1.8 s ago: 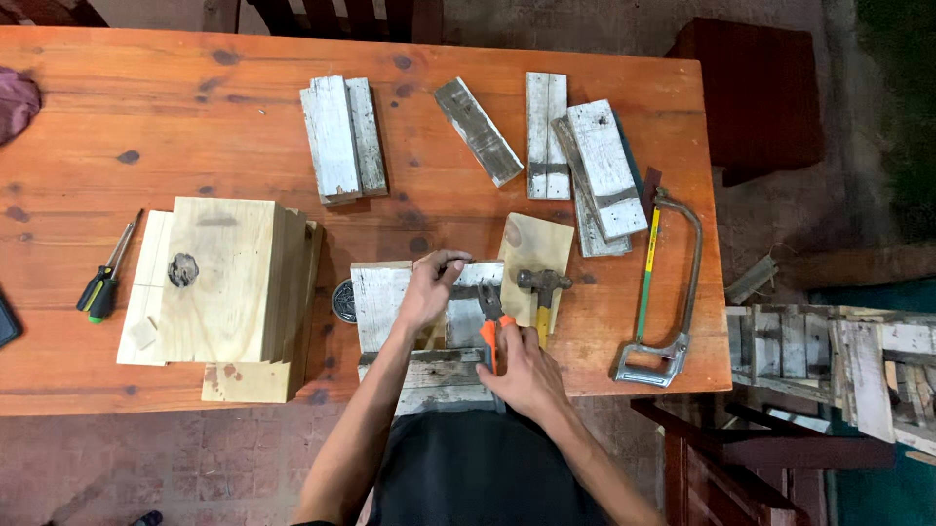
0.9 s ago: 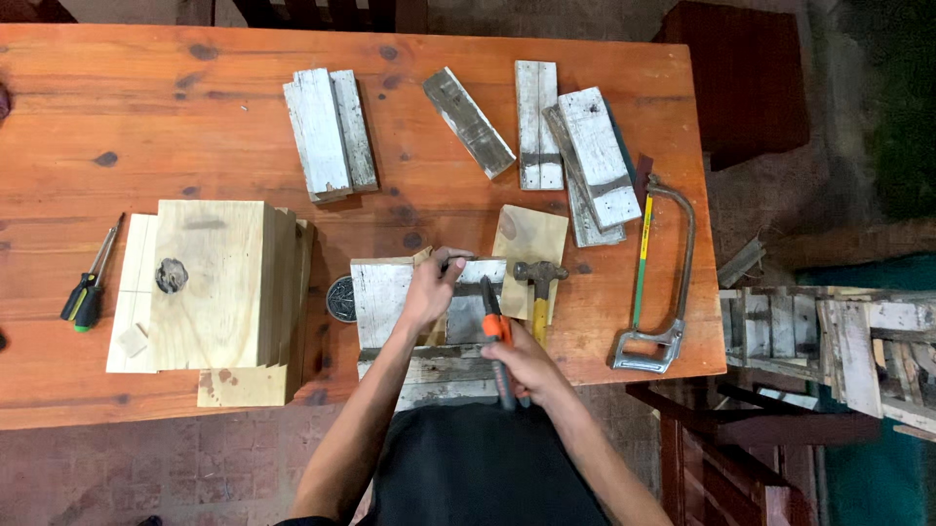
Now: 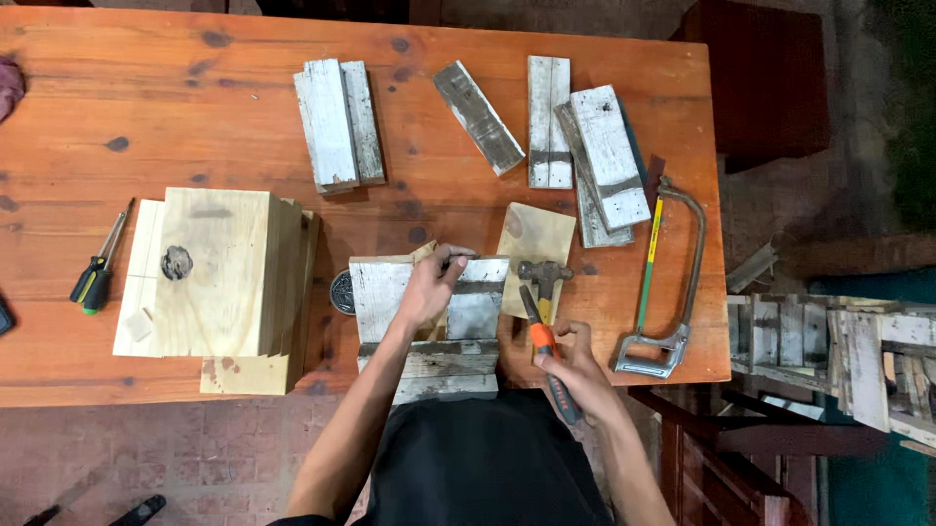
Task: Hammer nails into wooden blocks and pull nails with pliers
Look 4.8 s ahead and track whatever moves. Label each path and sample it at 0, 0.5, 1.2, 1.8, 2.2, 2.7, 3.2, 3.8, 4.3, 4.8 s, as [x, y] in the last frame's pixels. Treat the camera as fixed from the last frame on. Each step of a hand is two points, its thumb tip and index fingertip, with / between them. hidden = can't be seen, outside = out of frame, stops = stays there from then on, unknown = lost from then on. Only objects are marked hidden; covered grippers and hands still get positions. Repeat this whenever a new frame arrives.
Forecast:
orange-handled pliers: [544, 340] [522, 337] [495, 327] [561, 320] [520, 327] [488, 329] [482, 326] [489, 327] [567, 304] [486, 310]
white nailed plank assembly: [429, 327] [428, 325] [428, 327] [422, 325] [424, 322] [422, 330] [421, 330] [421, 331] [410, 316] [414, 327]
left hand: [464, 261]/[474, 255] [464, 252]/[473, 248] [464, 255]/[472, 255] [451, 250]/[462, 245] [455, 246]/[464, 241] [453, 257]/[465, 252] [452, 256]/[462, 252] [452, 258]/[462, 254] [419, 243]/[429, 239] [437, 245]/[445, 240]
right hand: [540, 357]/[552, 328] [529, 338]/[523, 339] [492, 352]/[507, 329] [569, 336]/[562, 295] [536, 321]/[525, 327] [475, 359]/[483, 334] [468, 351]/[487, 337] [481, 348]/[496, 325] [561, 323]/[559, 325] [474, 346]/[487, 326]

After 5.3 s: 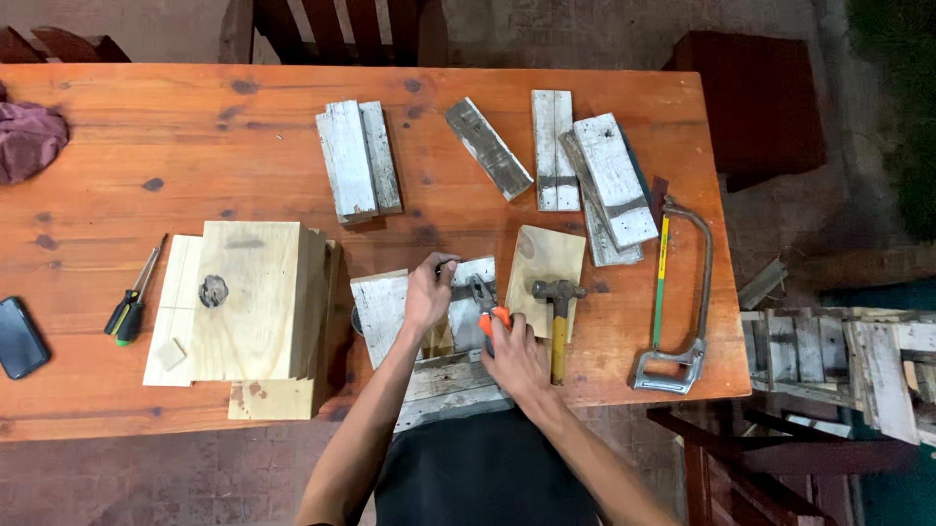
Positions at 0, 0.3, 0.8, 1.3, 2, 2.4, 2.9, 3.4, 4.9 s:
orange-handled pliers: [493, 317] [488, 316] [489, 321] [533, 321] [540, 287] [538, 283] [542, 276] [538, 287] [542, 291]
white nailed plank assembly: [431, 342] [431, 340] [433, 341] [442, 345] [444, 346] [445, 343] [448, 328] [448, 330] [461, 331]
left hand: [453, 261]/[460, 258] [451, 262]/[458, 259] [455, 262]/[461, 260] [473, 268]/[480, 264] [477, 267]/[482, 263] [475, 264]/[481, 263] [475, 249]/[483, 246] stops
right hand: [487, 350]/[497, 331] [481, 349]/[491, 329] [475, 354]/[488, 330] [534, 349]/[541, 326] [567, 315]/[553, 293] [568, 311]/[548, 291] [559, 304]/[548, 250] [549, 314]/[550, 281] [541, 323]/[553, 290]

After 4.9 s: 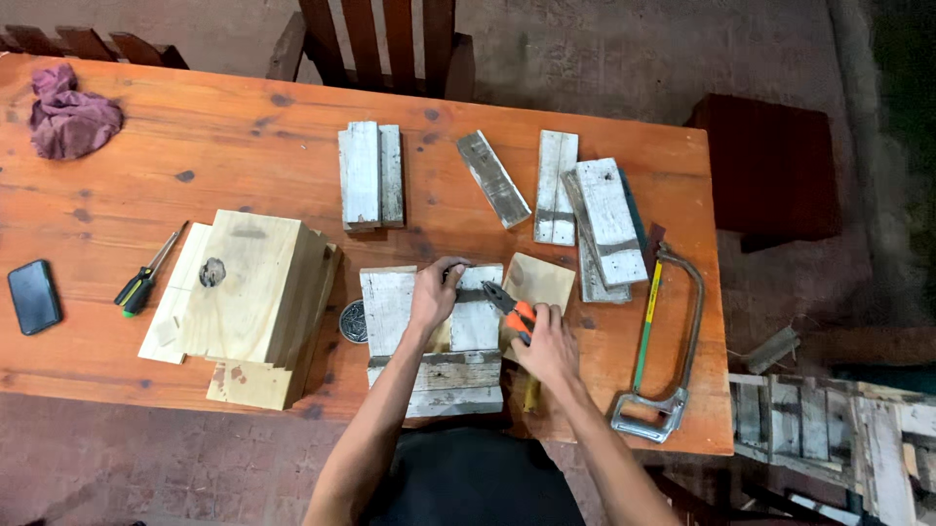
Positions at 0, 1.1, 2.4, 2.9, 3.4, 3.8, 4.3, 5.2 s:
orange-handled pliers: [521, 314] [474, 316] [516, 326] [529, 318] [537, 299] [536, 296] [532, 299] [529, 300]
white nailed plank assembly: [434, 340] [421, 335] [417, 329] [428, 337] [440, 344] stops
left hand: [460, 266]/[469, 263] [450, 256]/[457, 254] [437, 248]/[446, 247] [468, 261]/[466, 278] [482, 267]/[479, 287] [480, 263]/[481, 283] [479, 258]/[476, 281] [478, 257]/[473, 278]
right hand: [516, 345]/[533, 314] [453, 346]/[482, 330] [495, 349]/[514, 335] [535, 353]/[536, 328] [555, 329]/[543, 307] [556, 326]/[542, 303] [550, 319]/[539, 302] [545, 326]/[533, 310]

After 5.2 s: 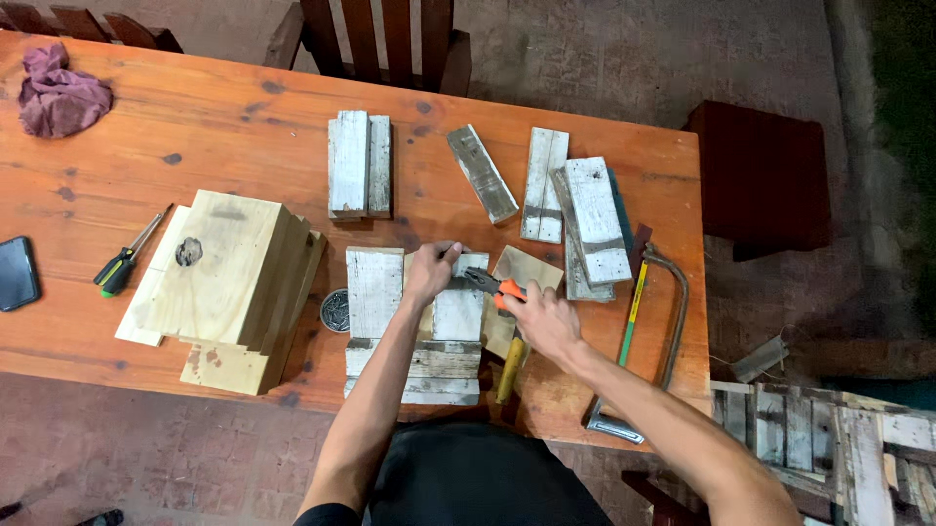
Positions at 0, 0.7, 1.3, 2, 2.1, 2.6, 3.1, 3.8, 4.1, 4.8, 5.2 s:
orange-handled pliers: [509, 294] [515, 289] [510, 302] [513, 293] [514, 292] [516, 292] [512, 296] [518, 294] [510, 296] [530, 320] [540, 328]
left hand: [458, 246]/[452, 268] [463, 248]/[457, 270] [461, 248]/[456, 268] [466, 248]/[462, 269] [470, 250]/[463, 272] [471, 251]/[462, 272] [468, 248]/[462, 269] [472, 250]/[463, 271] [467, 246]/[460, 267] [473, 266]/[469, 257] [466, 258]/[464, 251]
right hand: [524, 320]/[513, 304] [531, 320]/[519, 297] [519, 337]/[515, 311] [526, 322]/[526, 296] [525, 321]/[521, 283] [524, 320]/[532, 283] [519, 317]/[526, 288] [525, 324]/[530, 281] [517, 321]/[527, 290] [521, 346]/[518, 326] [535, 346]/[536, 337]

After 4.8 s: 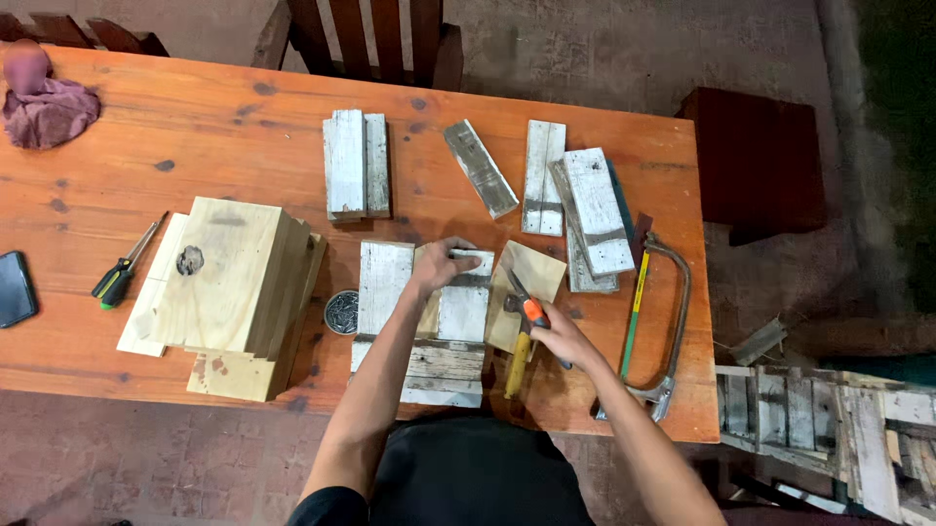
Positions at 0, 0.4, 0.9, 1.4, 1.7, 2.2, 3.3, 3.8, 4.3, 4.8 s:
orange-handled pliers: [535, 313] [546, 320] [536, 296] [511, 291] [516, 291] [537, 303] [576, 344] stops
yellow-handled hammer: [524, 333] [524, 333] [524, 333] [524, 333] [524, 333] [524, 333] [542, 329] [497, 273] stops
left hand: [477, 262]/[472, 252] [469, 253]/[467, 246] [451, 241]/[449, 255] [460, 246]/[458, 259] [467, 254]/[467, 263] [469, 253]/[467, 265] [476, 303]/[465, 262] [475, 297]/[461, 261] stops
right hand: [528, 340]/[524, 319] [541, 339]/[542, 330] [533, 318]/[543, 305] [513, 323]/[515, 306] [523, 320]/[519, 300] [524, 336]/[531, 320] [519, 336]/[529, 327] [488, 277]/[499, 275] stops

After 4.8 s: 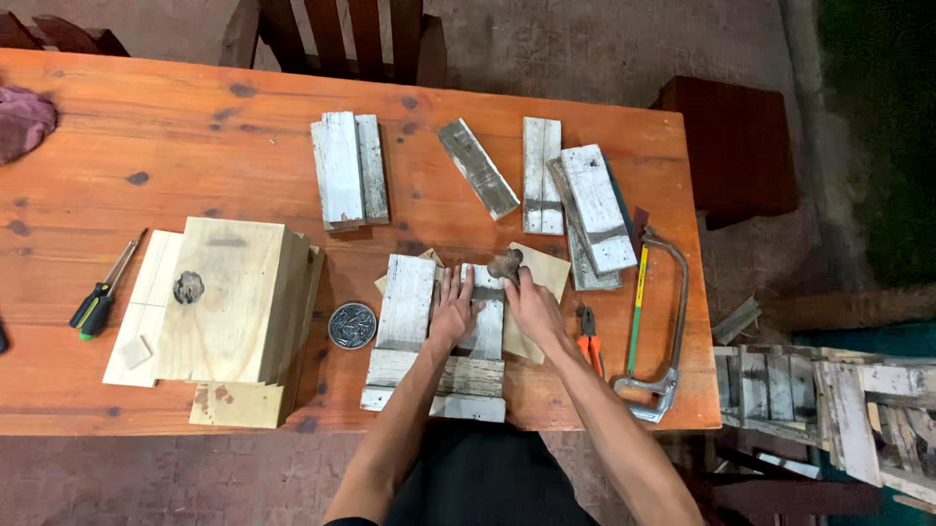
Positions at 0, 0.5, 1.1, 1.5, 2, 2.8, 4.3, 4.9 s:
yellow-handled hammer: [516, 283] [494, 294] [481, 304] [484, 298] [492, 298] [536, 293] [572, 321] [576, 325]
left hand: [485, 301]/[470, 266] [485, 299]/[471, 266] [470, 306]/[463, 275] [467, 303]/[459, 268] [469, 309]/[457, 267] [483, 306]/[481, 268] [482, 308]/[492, 282] [503, 326]/[465, 276]
right hand: [505, 284]/[515, 277] [487, 301]/[494, 290] [458, 317]/[476, 310] [460, 310]/[479, 307] [473, 304]/[490, 298] [522, 291]/[525, 293] [552, 308]/[556, 307] [556, 312]/[554, 317]

